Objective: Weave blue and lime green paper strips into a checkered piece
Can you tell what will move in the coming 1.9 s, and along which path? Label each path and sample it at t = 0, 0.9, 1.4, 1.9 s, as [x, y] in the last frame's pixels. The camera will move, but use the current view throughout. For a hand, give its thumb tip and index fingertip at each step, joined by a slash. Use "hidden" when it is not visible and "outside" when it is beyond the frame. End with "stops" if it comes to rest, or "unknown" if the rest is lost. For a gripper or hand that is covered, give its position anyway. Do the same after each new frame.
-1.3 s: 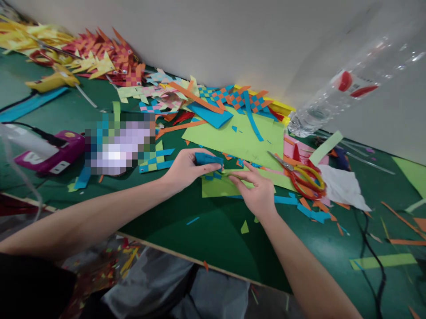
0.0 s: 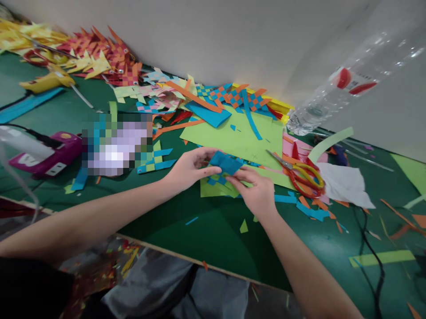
blue and lime green woven paper piece: [221, 177] [222, 193] stops
left hand: [223, 171]/[223, 153] [225, 178]/[225, 173] [224, 179]/[225, 172] [225, 179]/[222, 177]

